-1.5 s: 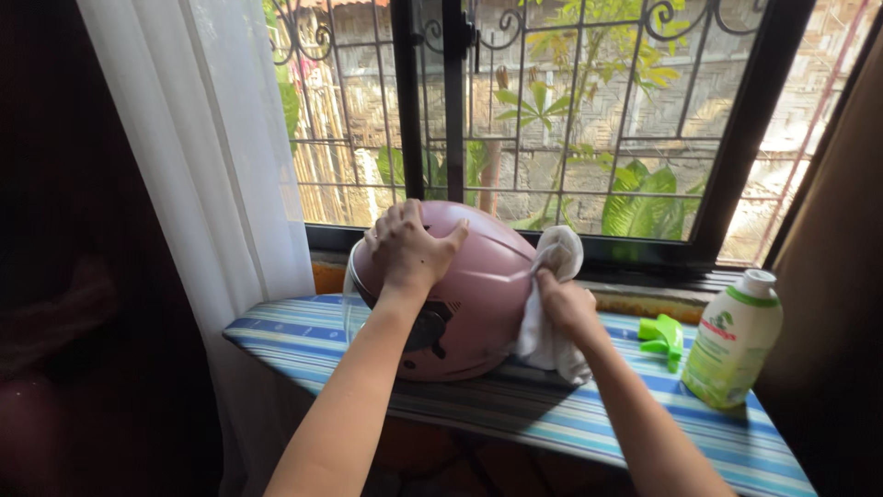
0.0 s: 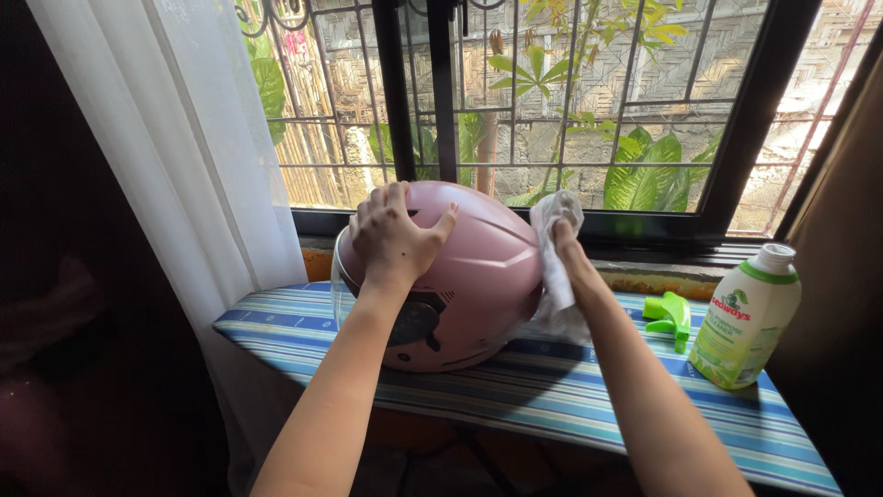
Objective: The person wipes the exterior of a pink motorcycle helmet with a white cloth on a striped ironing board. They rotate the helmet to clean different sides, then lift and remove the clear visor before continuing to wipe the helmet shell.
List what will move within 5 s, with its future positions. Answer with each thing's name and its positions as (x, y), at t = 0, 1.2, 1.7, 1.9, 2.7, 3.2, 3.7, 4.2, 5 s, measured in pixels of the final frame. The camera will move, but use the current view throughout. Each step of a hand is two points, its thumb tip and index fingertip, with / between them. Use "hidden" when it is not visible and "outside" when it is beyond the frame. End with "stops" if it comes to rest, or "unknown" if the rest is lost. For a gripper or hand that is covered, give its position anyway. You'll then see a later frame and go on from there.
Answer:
white cloth: (557, 269) (567, 278) (560, 281) (542, 302) (554, 293) (553, 294) (559, 268) (549, 262) (602, 293)
right hand: (559, 217)/(533, 234) (550, 266)/(543, 263) (539, 301)/(538, 296) (526, 309)/(523, 303) (534, 305)/(536, 293) (531, 311)/(534, 294) (545, 238)/(532, 233) (526, 232)/(514, 224) (627, 271)/(613, 260)

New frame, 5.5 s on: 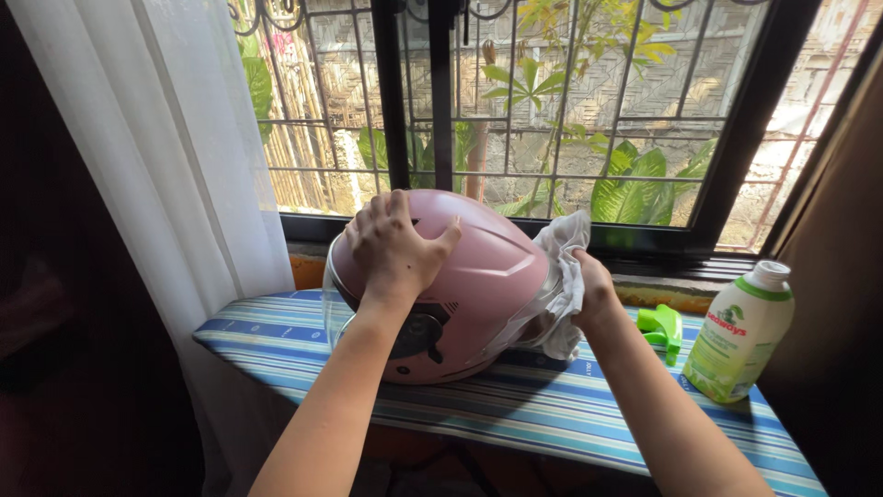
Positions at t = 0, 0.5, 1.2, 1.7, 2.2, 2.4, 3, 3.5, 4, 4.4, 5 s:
white cloth: (561, 283) (557, 287) (559, 299) (578, 287) (590, 314) (614, 296) (532, 250) (497, 240) (479, 248) (472, 251) (462, 228)
left hand: (455, 226)/(402, 199) (454, 226)/(401, 202) (454, 230)/(404, 205) (454, 227)/(402, 201) (450, 224)/(399, 198) (449, 224)/(399, 200) (427, 208)/(397, 200) (426, 204)/(382, 174) (436, 240)/(440, 204) (388, 251)/(390, 207) (327, 271)/(335, 253)
right hand: (573, 250)/(551, 250) (539, 302)/(553, 266) (553, 259)/(536, 259) (585, 255)/(570, 254) (602, 292)/(589, 287) (646, 265)/(638, 254) (474, 233)/(474, 211) (436, 241)/(436, 215) (399, 303)/(386, 283) (392, 313)/(371, 271) (428, 197)/(442, 192)

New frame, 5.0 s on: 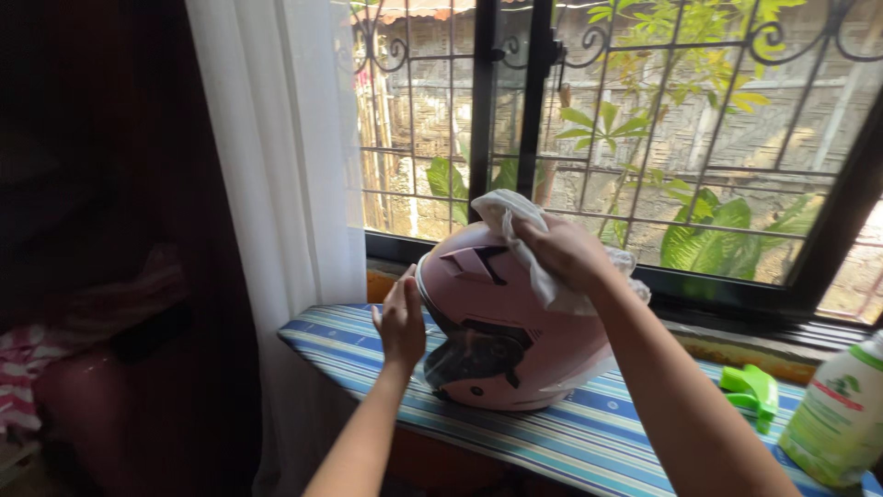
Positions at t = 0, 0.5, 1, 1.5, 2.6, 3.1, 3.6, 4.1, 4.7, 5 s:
white cloth: (552, 257) (463, 249) (561, 268) (504, 220) (687, 310) (688, 418) (719, 427) stops
left hand: (412, 283)/(417, 268) (399, 293)/(407, 292) (421, 292)/(414, 272) (420, 290)/(409, 272) (411, 260)/(415, 269) (405, 256)/(407, 260) (409, 257)/(435, 263) (399, 255)/(431, 262) (393, 270)/(411, 276) (388, 331)/(408, 320)
right hand: (517, 224)/(526, 221) (396, 290)/(413, 270) (521, 283)/(528, 251) (493, 216)/(501, 225) (663, 275)/(664, 254) (650, 395)/(665, 372) (608, 296)/(651, 257) (596, 345)/(637, 335) (601, 328)/(647, 323) (624, 286)/(589, 279)

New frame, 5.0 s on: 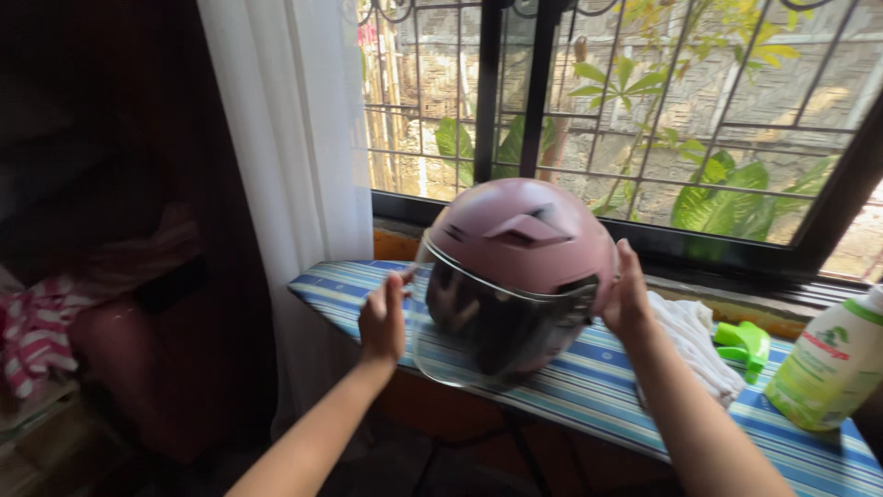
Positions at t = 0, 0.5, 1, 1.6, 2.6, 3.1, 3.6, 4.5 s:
pink motorcycle helmet: (513, 280) (520, 289) (513, 292) (536, 297) (553, 282) (555, 276) (537, 267) (528, 256)
left hand: (391, 278)/(411, 271) (395, 233)/(419, 243) (395, 253)/(441, 268) (433, 330)/(449, 311) (422, 260)/(470, 245) (512, 286)/(450, 253) (493, 255)/(437, 244) (497, 283)/(509, 277)
right hand: (624, 241)/(590, 236) (631, 270)/(608, 267) (609, 297)/(592, 283) (614, 249)/(581, 253) (680, 279)/(646, 269) (672, 273)/(610, 277) (652, 335)/(674, 287) (612, 351)/(634, 273)

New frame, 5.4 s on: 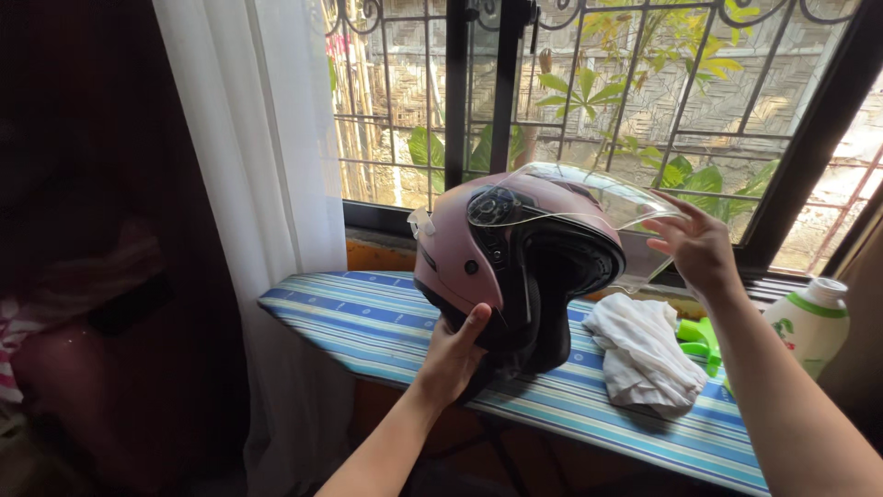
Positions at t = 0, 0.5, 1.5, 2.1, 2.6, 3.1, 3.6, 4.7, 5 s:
pink motorcycle helmet: (516, 269) (502, 259) (501, 255) (521, 257) (533, 255) stops
left hand: (481, 310)/(490, 295) (468, 291)/(472, 279) (459, 313)/(369, 250) (512, 247)/(482, 166) (537, 249)/(499, 162) (539, 254)/(500, 164) (552, 257)/(498, 166) (563, 267)/(505, 171) (567, 268)/(508, 172)
right hand: (662, 227)/(656, 193) (625, 288)/(635, 258) (601, 307)/(578, 220) (611, 309)/(603, 228) (624, 313)/(620, 236) (622, 314)/(620, 239) (618, 303)/(621, 239) (587, 268)/(583, 208) (590, 265)/(584, 208)

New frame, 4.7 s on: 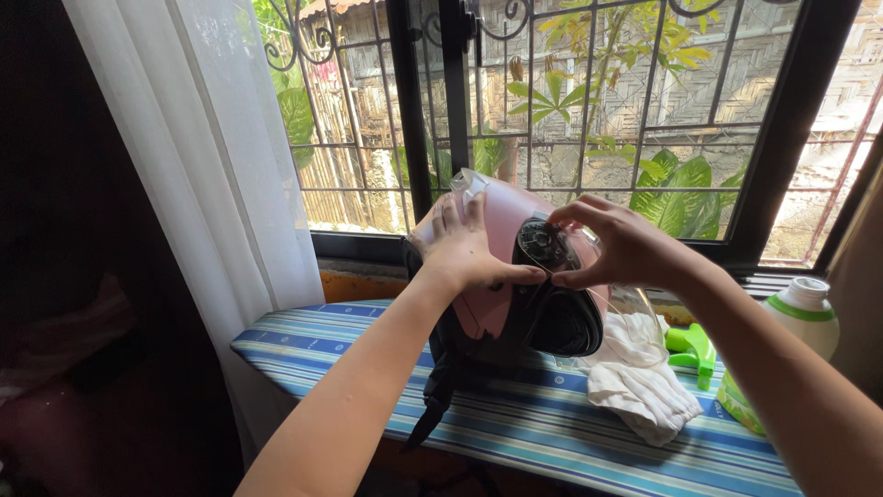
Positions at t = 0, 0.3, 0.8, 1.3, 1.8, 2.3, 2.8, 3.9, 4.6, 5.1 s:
left hand: (537, 284)/(471, 187) (541, 285)/(473, 188) (540, 284)/(475, 188) (505, 266)/(470, 188) (514, 265)/(463, 183) (519, 269)/(461, 177) (533, 275)/(471, 176) (537, 287)/(486, 186) stops
right hand: (560, 284)/(551, 220) (564, 280)/(553, 220) (559, 279)/(552, 215) (551, 272)/(547, 215) (547, 272)/(546, 215) (547, 271)/(543, 215) (552, 274)/(547, 215) (553, 275)/(546, 214) (554, 277)/(555, 214) (632, 315)/(612, 272)

